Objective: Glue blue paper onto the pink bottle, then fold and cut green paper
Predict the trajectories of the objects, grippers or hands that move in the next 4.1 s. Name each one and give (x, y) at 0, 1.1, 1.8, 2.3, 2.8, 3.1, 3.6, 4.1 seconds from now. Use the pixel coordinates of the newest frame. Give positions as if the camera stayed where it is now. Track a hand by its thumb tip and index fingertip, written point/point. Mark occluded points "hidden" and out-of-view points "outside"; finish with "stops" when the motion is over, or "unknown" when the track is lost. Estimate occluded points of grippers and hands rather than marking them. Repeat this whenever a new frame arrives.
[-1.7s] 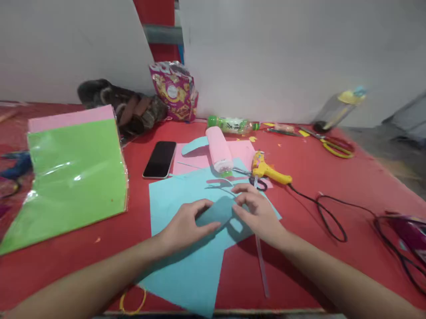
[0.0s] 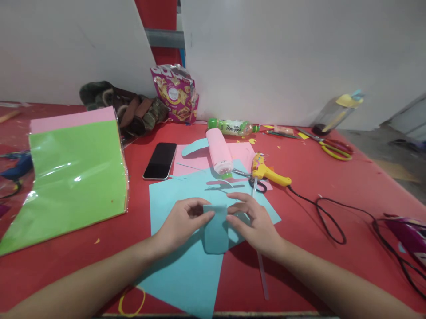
rounded blue paper wing: (216, 229) (201, 217) (207, 186) (203, 194) stops
yellow hot glue gun: (267, 171) (264, 169) (264, 179) (251, 202) stops
left hand: (214, 213)/(211, 212) (206, 197)/(205, 206) (188, 191)/(201, 186) (193, 193)/(195, 194) (193, 194)/(194, 200) stops
right hand: (228, 215)/(225, 199) (276, 181)/(267, 167) (257, 196)/(249, 190) (244, 212)/(235, 207) (242, 215)/(237, 212) (241, 217)/(240, 215) (241, 216)/(240, 212) (241, 213)/(239, 208)

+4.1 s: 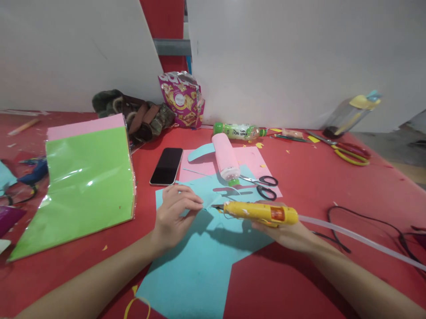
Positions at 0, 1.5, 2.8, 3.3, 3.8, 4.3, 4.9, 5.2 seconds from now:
rounded blue paper wing: (209, 204) (206, 194) (264, 134) (267, 142) (261, 171) (257, 176) (250, 175) (251, 175)
yellow hot glue gun: (260, 213) (268, 193) (284, 168) stops
pink paper-wrapped bottle: (226, 158) (226, 158) (228, 148) (223, 155) (227, 190) (223, 193) stops
left hand: (199, 203)/(201, 210) (195, 197)/(195, 203) (244, 165)/(245, 160) (231, 160)/(222, 154) (234, 193)/(224, 186) (226, 193)/(211, 186) (232, 198)/(228, 184) (229, 202)/(229, 180)
right hand: (250, 223)/(247, 218) (260, 200)/(259, 195) (268, 131)/(263, 134) (270, 136)/(267, 142) (261, 165)/(257, 169) (263, 174)/(263, 180) (251, 170)/(252, 177) (254, 172)/(255, 178)

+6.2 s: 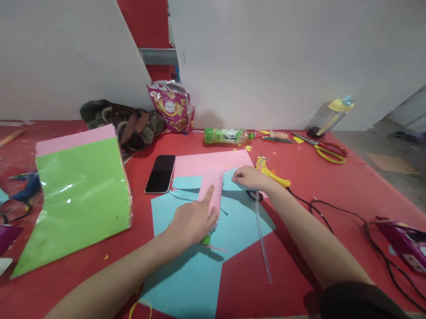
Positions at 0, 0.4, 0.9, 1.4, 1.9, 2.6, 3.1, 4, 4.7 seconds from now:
rounded blue paper wing: (235, 182) (235, 181) (234, 182) (233, 182) (236, 181) (236, 178) (236, 184) (239, 192) (239, 192)
pink paper-wrapped bottle: (210, 198) (210, 198) (210, 199) (210, 198) (211, 200) (210, 202) (211, 202) (212, 207) (211, 210)
left hand: (212, 208)/(208, 185) (212, 209)/(208, 184) (212, 208)/(209, 184) (214, 209)/(211, 184) (218, 211)/(211, 186) (219, 213)/(211, 187) (219, 213)/(211, 187) (217, 219)/(220, 196) (217, 225)/(217, 201)
right hand: (233, 179)/(233, 184) (232, 179)/(232, 183) (231, 180)/(231, 183) (230, 180)/(229, 184) (232, 170)/(229, 165) (236, 176)/(235, 173) (233, 179)/(226, 174) (239, 173)/(237, 174) (227, 170)/(228, 169)

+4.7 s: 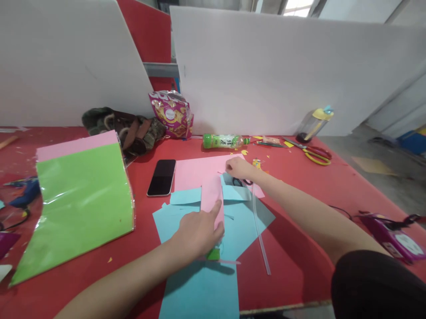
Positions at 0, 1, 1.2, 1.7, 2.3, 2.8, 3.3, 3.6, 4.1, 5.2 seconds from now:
rounded blue paper wing: (237, 192) (236, 194) (236, 194) (236, 196) (236, 194) (235, 194) (234, 188) (237, 189) (237, 188) (233, 164)
pink paper-wrapped bottle: (212, 208) (211, 212) (211, 212) (211, 213) (210, 212) (211, 211) (212, 205) (215, 205) (214, 202) (215, 171)
left hand: (219, 222)/(218, 200) (220, 227)/(221, 202) (220, 227)/(220, 202) (220, 228)/(220, 202) (220, 229)/(219, 201) (220, 229)/(219, 202) (224, 216)/(218, 195) (214, 212)/(201, 207) (216, 209)/(206, 215) (216, 190)/(214, 176)
right hand: (226, 172)/(226, 171) (223, 191)/(222, 193) (222, 191)/(222, 192) (222, 200)/(223, 190) (222, 193)/(220, 184) (220, 191)/(221, 184) (233, 177)/(234, 174) (236, 206)/(238, 208) (222, 217)/(220, 205) (223, 189)/(219, 172)

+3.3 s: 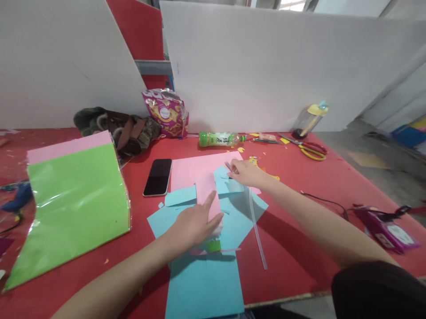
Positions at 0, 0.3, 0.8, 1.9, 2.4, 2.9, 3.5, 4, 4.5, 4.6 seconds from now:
rounded blue paper wing: (231, 185) (233, 186) (234, 185) (230, 161) (229, 158) (220, 147) stops
pink paper-wrapped bottle: (208, 203) (211, 203) (211, 199) (212, 169) (212, 166) (206, 154) stops
light blue paper sheet: (205, 276) (205, 276) (205, 276) (205, 276) (205, 276) (205, 276) (205, 276) (205, 274) (205, 264) (209, 262)
light blue paper sheet: (226, 222) (226, 222) (226, 222) (226, 222) (226, 222) (226, 222) (226, 222) (213, 225) (214, 221) (216, 220)
left hand: (220, 214)/(214, 193) (211, 210)/(198, 205) (212, 207)/(203, 213) (212, 188)/(211, 174) (211, 182)/(206, 171) (195, 185)/(199, 176) (197, 236)/(197, 227) (202, 259)/(220, 215) (209, 264)/(224, 217) (211, 256)/(221, 215)
right hand: (229, 174)/(230, 172) (232, 203)/(235, 205) (219, 214)/(217, 203) (220, 187)/(216, 170) (218, 182)/(216, 167) (226, 180)/(222, 170) (224, 200)/(219, 198) (219, 212)/(213, 196) (233, 202)/(229, 189) (238, 199)/(233, 187)

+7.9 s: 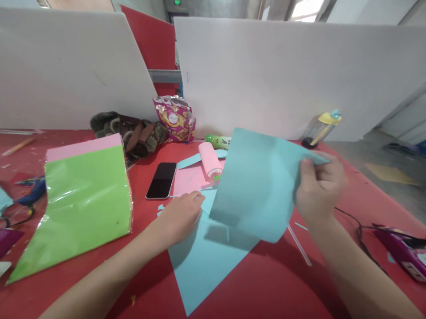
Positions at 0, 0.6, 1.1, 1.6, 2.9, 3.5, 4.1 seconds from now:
black-handled scissors: (242, 170) (242, 170) (242, 170) (242, 170) (235, 217) (229, 225) (230, 224)
light blue paper sheet: (260, 184) (262, 166) (254, 178) (239, 236) (236, 245) stops
small rectangular blue paper strip: hidden hidden hidden (185, 179) (206, 181) (211, 186) (209, 183)
left hand: (199, 208)/(205, 204) (198, 211)/(198, 203) (198, 203)/(192, 208) (195, 190)/(192, 189) (204, 192)/(203, 180) (208, 200)/(211, 182) (211, 199)/(208, 190)
right hand: (305, 160)/(302, 157) (296, 159)/(297, 144) (279, 168)/(270, 164) (247, 189)/(239, 187) (235, 222)/(239, 219) (230, 231)/(235, 232) (234, 232)/(235, 233)

